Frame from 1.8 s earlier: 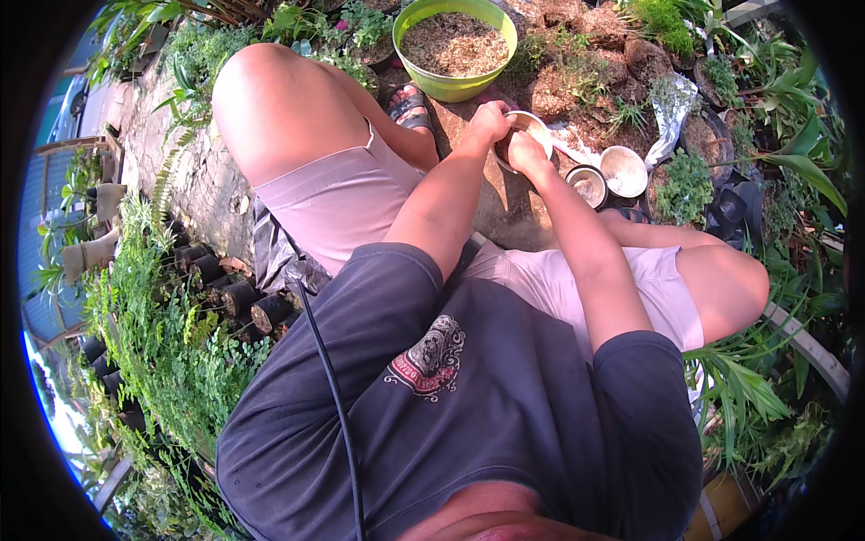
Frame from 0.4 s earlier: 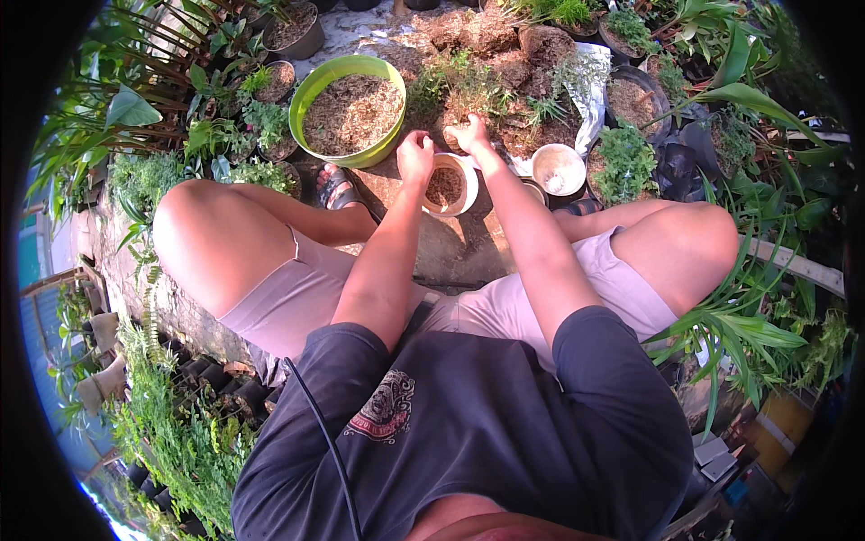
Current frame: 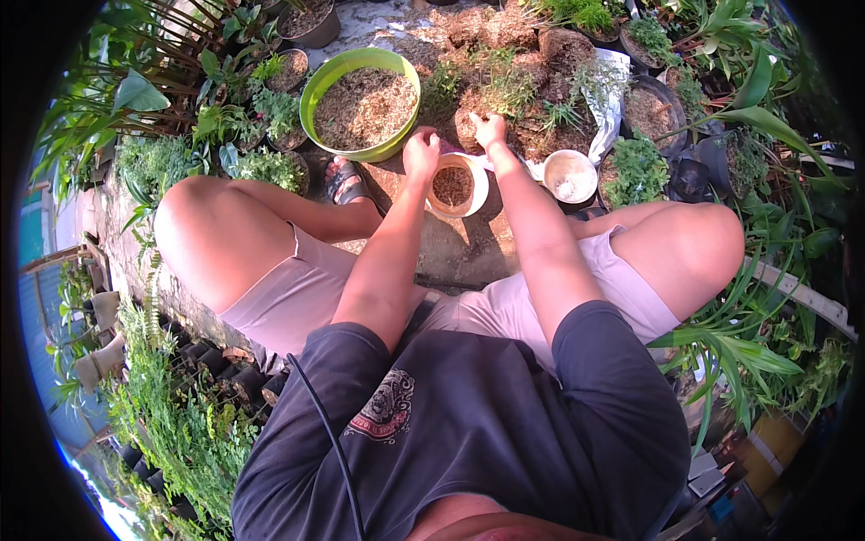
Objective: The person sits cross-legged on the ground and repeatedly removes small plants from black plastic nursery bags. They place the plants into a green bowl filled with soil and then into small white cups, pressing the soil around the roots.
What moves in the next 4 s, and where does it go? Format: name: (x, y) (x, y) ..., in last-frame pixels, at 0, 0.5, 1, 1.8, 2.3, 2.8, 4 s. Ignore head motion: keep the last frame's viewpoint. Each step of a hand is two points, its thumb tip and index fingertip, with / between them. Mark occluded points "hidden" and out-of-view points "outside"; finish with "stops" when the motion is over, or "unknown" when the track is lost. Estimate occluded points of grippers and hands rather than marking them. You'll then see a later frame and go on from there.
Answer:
small white plastic pot: (456, 185) (456, 185) (454, 178) (457, 175) (461, 164) stops
small leafy plant with root ball: (489, 110) (477, 111) (451, 162) (460, 159) (464, 154) (469, 148) (459, 153)
left hand: (434, 134)/(433, 132) (418, 140)/(423, 144) (436, 141)/(432, 142) (437, 149)/(434, 144) (440, 144)/(434, 143) (432, 144)/(433, 142) (459, 168)/(450, 148)
right hand: (467, 116)/(479, 118) (469, 104)/(476, 105) (456, 176)/(456, 165) (460, 173)/(473, 170) (465, 169)/(477, 153) (464, 157)/(480, 157) (476, 154)/(477, 150)

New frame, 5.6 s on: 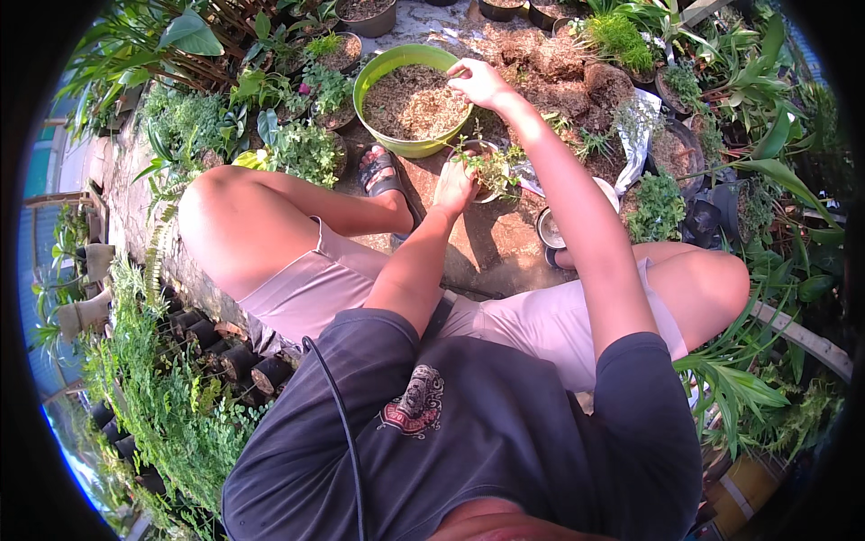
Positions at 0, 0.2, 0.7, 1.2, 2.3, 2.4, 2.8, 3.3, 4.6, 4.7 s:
small white plastic pot: (477, 172) (483, 183) hidden hidden (481, 170) (488, 161) (505, 143) (505, 141) (512, 139) (513, 139)
small leafy plant with root ball: (489, 169) (478, 169) hidden hidden (484, 141) (488, 136) (502, 137) (519, 145) (544, 145) (545, 146)
left hand: (475, 181)/(480, 163) (481, 183)/(480, 164) (488, 179)/(482, 157) (488, 186)/(483, 162) (479, 167)/(471, 152) (487, 159)/(482, 142) (510, 144)/(508, 129) (508, 149)/(512, 138) (517, 146)/(523, 137) (518, 150)/(525, 138)
right hand: (450, 86)/(450, 78) (400, 123)/(404, 88) (404, 142)/(410, 110) (405, 140)/(418, 118) (497, 166)/(494, 167) (501, 162)/(501, 164) (508, 160)/(513, 172) (536, 141)/(533, 130) (410, 149)/(413, 117) (412, 147)/(413, 120)

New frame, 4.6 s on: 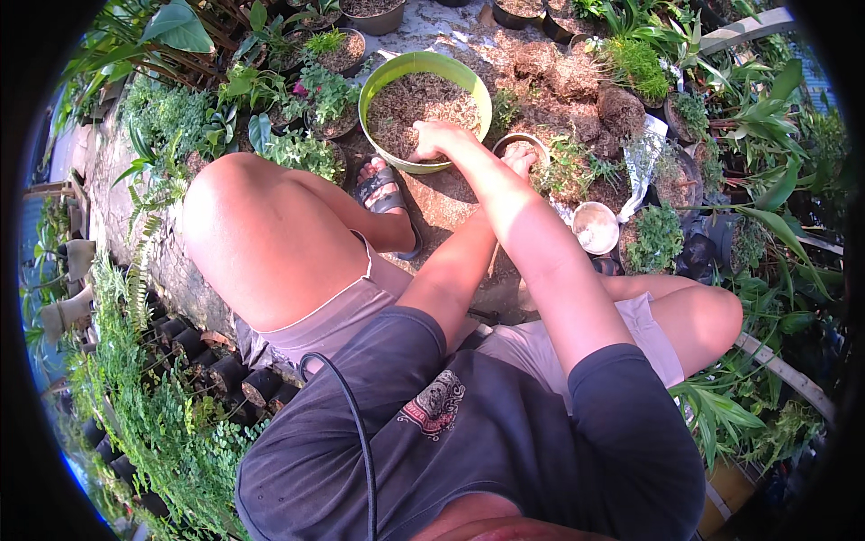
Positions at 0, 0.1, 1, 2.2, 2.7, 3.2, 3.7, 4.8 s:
small leafy plant with root ball: (551, 168) (552, 168) (537, 172) (508, 159) (508, 157) (508, 158) (502, 143) (512, 158)
left hand: (524, 167)/(531, 158) (524, 170)/(532, 157) (522, 168)/(529, 166) (517, 169)/(514, 157) (517, 168)/(513, 156) (515, 168)/(511, 157) (517, 159)/(515, 155) (511, 177)/(499, 145)
right hand: (413, 163)/(417, 127) (415, 160)/(416, 129) (499, 110)/(498, 105) (521, 152)/(527, 135) (538, 159)/(538, 144) (524, 160)/(518, 141) (538, 166)/(536, 151) (525, 186)/(523, 180)

